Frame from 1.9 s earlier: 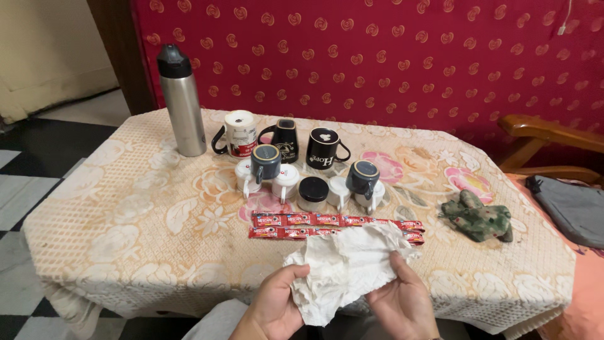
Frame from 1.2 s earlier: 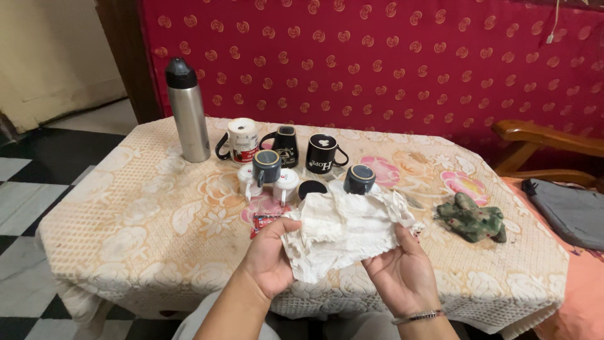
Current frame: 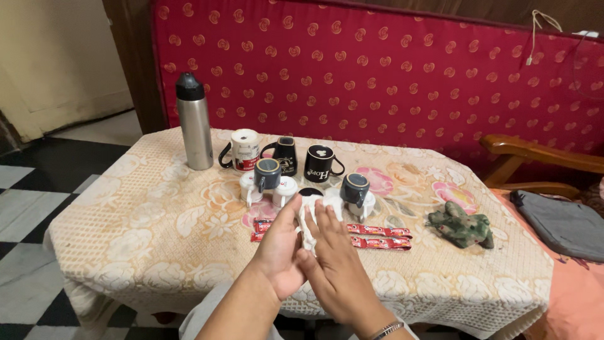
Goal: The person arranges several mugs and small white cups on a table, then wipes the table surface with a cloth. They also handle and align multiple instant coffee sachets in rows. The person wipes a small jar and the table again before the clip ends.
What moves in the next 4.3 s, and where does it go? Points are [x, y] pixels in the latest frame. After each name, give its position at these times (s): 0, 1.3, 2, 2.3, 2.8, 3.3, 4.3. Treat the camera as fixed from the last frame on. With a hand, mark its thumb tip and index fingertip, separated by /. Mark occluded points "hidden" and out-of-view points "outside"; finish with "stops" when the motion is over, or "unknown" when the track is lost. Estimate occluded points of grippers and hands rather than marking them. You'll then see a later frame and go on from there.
white paper tissue: [316, 215] [341, 234] [362, 229] [355, 223] hidden hidden hidden
green camouflage cloth: [461, 227] [461, 227] [461, 227] [461, 227] [464, 227] [388, 187] [368, 197]
left hand: [298, 204]/[329, 211] [325, 239]/[328, 223] [384, 228]/[375, 220] [368, 214]/[369, 227] [331, 195]/[334, 219] [331, 200]/[331, 191] [342, 197]/[350, 181]
right hand: [305, 250]/[310, 214] [351, 239]/[358, 224] [377, 229]/[367, 222] [422, 230]/[411, 229] [461, 231]/[464, 234] [400, 182]/[403, 164] [375, 188]/[361, 178]

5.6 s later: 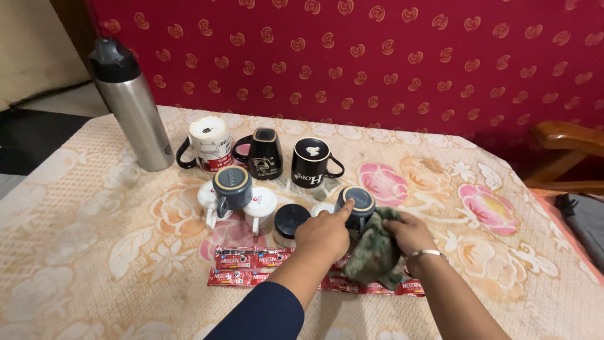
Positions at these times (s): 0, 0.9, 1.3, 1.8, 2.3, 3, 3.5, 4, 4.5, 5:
white paper tissue: hidden hidden [238, 273] [88, 270] [72, 258] [71, 137] [71, 51] [69, 55] [67, 59] [108, 126]
green camouflage cloth: [376, 251] [327, 257] [216, 311] [80, 285] [92, 208] [115, 101] [154, 58] [172, 61] [177, 56] [212, 140]
left hand: [333, 235]/[350, 201] [284, 244]/[292, 242] [257, 276]/[265, 258] [98, 262]/[101, 246] [82, 253]/[82, 239] [121, 127]/[83, 122] [143, 67]/[88, 45] [143, 83]/[105, 57] [99, 57]/[66, 37] [112, 115]/[107, 101]
right hand: [386, 225]/[381, 223] [364, 213]/[366, 192] [270, 290]/[271, 251] [179, 281]/[155, 258] [175, 247]/[157, 231] [205, 156]/[195, 136] [210, 121]/[216, 106] [222, 123]/[228, 109] [253, 125]/[265, 119] [313, 157]/[340, 136]

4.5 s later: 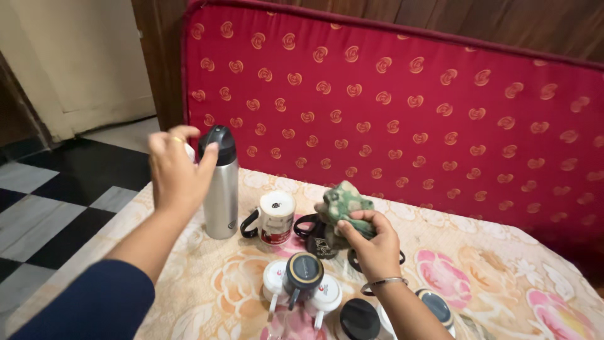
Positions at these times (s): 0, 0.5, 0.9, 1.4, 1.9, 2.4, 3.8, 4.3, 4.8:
white paper tissue: [189, 152] [223, 229] hidden hidden hidden hidden hidden hidden hidden
green camouflage cloth: [344, 212] outside hidden hidden outside outside stops
left hand: [216, 152]/[193, 132] [230, 220]/[225, 204] [248, 293]/[248, 285] outside outside outside outside/[255, 332] outside/[253, 334] outside/[246, 322]
right hand: [342, 225]/[352, 217] [421, 285]/[451, 266] outside outside outside outside outside outside outside

